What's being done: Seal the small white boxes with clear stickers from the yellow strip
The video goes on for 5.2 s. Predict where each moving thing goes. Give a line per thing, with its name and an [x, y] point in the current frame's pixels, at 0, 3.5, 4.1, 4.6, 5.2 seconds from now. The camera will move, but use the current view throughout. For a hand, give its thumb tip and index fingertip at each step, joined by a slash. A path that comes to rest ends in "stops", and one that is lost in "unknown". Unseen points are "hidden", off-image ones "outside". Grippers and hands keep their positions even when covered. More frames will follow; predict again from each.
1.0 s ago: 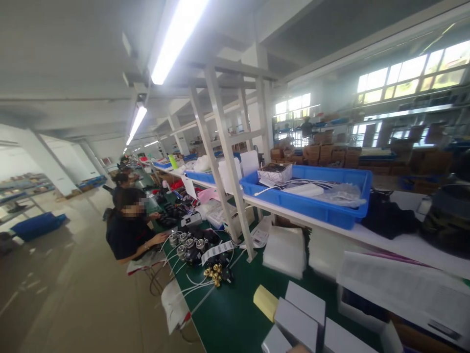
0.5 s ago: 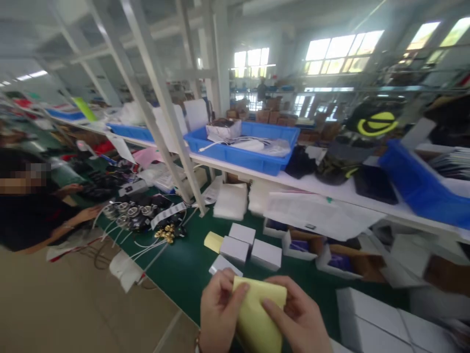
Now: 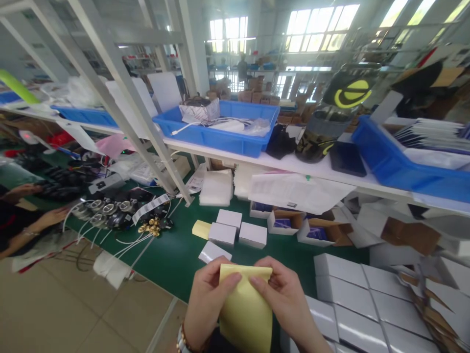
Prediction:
yellow sticker strip: [246, 309] [229, 289] [230, 302] [233, 296] [229, 291]
left hand: [240, 274]/[235, 277] [229, 266]/[227, 277] [235, 265]/[232, 276] [224, 256]/[225, 267] [232, 260]/[231, 272]

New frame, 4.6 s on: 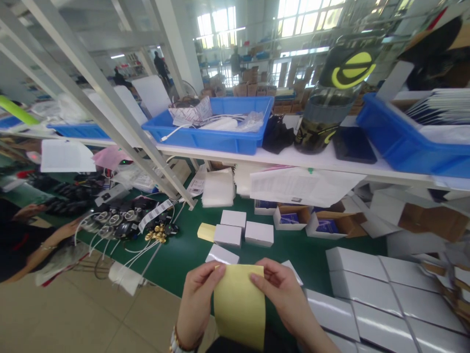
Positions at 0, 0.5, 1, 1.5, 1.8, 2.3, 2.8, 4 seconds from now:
yellow sticker strip: [240, 304] [236, 299] [233, 300] [221, 258] [225, 256] stops
small white box: [292, 273] [292, 273] [292, 273] [292, 273] [282, 263] [277, 259] stops
left hand: [225, 265]/[227, 277] [234, 270]/[234, 282] [232, 270]/[231, 283] [216, 232]/[208, 229] [273, 275]/[264, 267] [267, 280]/[269, 270] [270, 276]/[269, 274] [270, 276]/[270, 274]
right hand: [249, 274]/[252, 280] [254, 267]/[247, 262] [251, 269]/[245, 272] [291, 256]/[292, 259] [297, 264]/[299, 269] [286, 269]/[289, 273] [279, 277]/[280, 278] [276, 271]/[283, 271]

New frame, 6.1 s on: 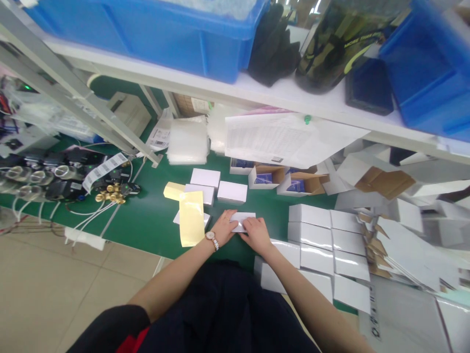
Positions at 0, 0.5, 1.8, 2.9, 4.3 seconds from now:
yellow sticker strip: [192, 218] [192, 218] [190, 220] [208, 229] [198, 227]
small white box: [243, 222] [243, 223] [231, 202] stops
small white box: [286, 254] [286, 254] [231, 238] [227, 240] [240, 237]
left hand: [235, 231]/[237, 229] [235, 232]/[237, 228] [183, 202]/[181, 202] [204, 216]/[202, 217] [232, 245]/[233, 239]
right hand: [243, 232]/[244, 230] [245, 228]/[246, 229] [234, 233]/[231, 222] [224, 214]/[221, 216] [245, 230]/[244, 234]

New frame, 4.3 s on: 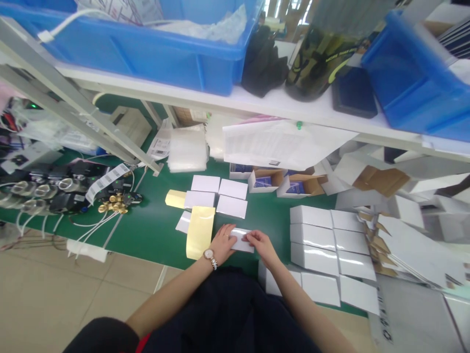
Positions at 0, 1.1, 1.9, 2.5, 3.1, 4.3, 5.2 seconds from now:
small white box: [242, 240] [242, 236] [242, 236] [242, 237] [242, 236] [242, 236] [228, 220]
left hand: [235, 250]/[236, 243] [236, 246]/[237, 242] [237, 246]/[237, 242] [237, 247]/[238, 242] [233, 245]/[237, 240] [233, 246]/[236, 241] [201, 219]/[189, 209]
right hand: [247, 234]/[247, 238] [245, 245]/[244, 248] [245, 246]/[246, 247] [244, 247]/[249, 246] [240, 247]/[242, 245] [245, 243]/[249, 247] [252, 242]/[252, 228]

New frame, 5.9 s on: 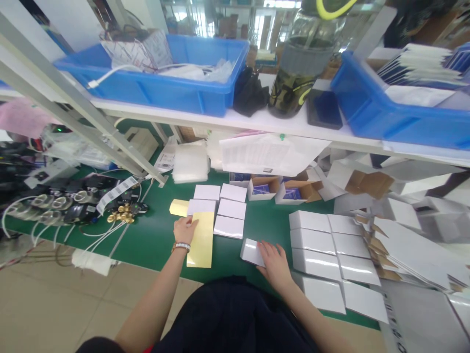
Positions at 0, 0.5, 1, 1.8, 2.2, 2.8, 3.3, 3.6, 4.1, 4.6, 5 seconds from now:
yellow sticker strip: [201, 239] [217, 260] [218, 258] [210, 236] stops
left hand: [198, 221]/[197, 222] [222, 239]/[221, 243] [224, 237]/[221, 241] [250, 265]/[249, 253] [252, 261]/[254, 257] stops
right hand: [262, 262]/[257, 244] [227, 229]/[224, 228] [226, 237]/[224, 241] [267, 255]/[269, 260] [266, 260]/[268, 263] [262, 260]/[261, 262] [262, 261]/[261, 262] [262, 257]/[267, 254] [258, 259]/[264, 257] [260, 261]/[260, 259] [260, 261]/[260, 261]

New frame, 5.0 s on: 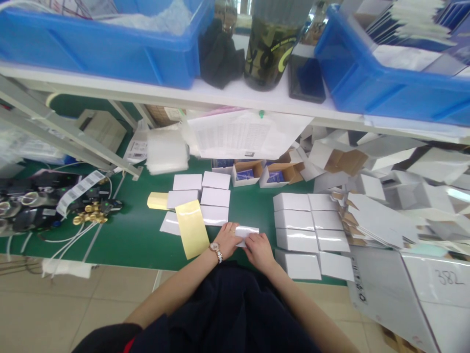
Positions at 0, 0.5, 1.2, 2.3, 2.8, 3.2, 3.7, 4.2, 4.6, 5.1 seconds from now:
yellow sticker strip: [192, 229] [192, 229] [192, 229] [194, 223] [226, 246] [243, 241] [244, 257] [241, 250] [241, 238] [249, 266]
small white box: [246, 235] [246, 237] [229, 237] [226, 233] [226, 233] [226, 233] [226, 233] hidden hidden hidden
small white box: [300, 266] [300, 266] [303, 266] [261, 213] [267, 213] stops
left hand: [239, 245]/[240, 242] [236, 247]/[238, 244] [218, 246]/[222, 239] [195, 215]/[192, 217] [225, 233]/[225, 232] [231, 239]/[229, 245] [232, 240]/[221, 249] [218, 241]/[224, 243] [225, 246]/[232, 244] [236, 261]/[236, 233]
right hand: [245, 246]/[246, 246] [262, 250]/[257, 247] [300, 270]/[291, 255] [248, 219]/[245, 205] [233, 240]/[227, 219] [244, 244]/[241, 240] [252, 240]/[251, 249] [256, 236]/[248, 225] [255, 240]/[252, 241] [259, 250]/[247, 244]

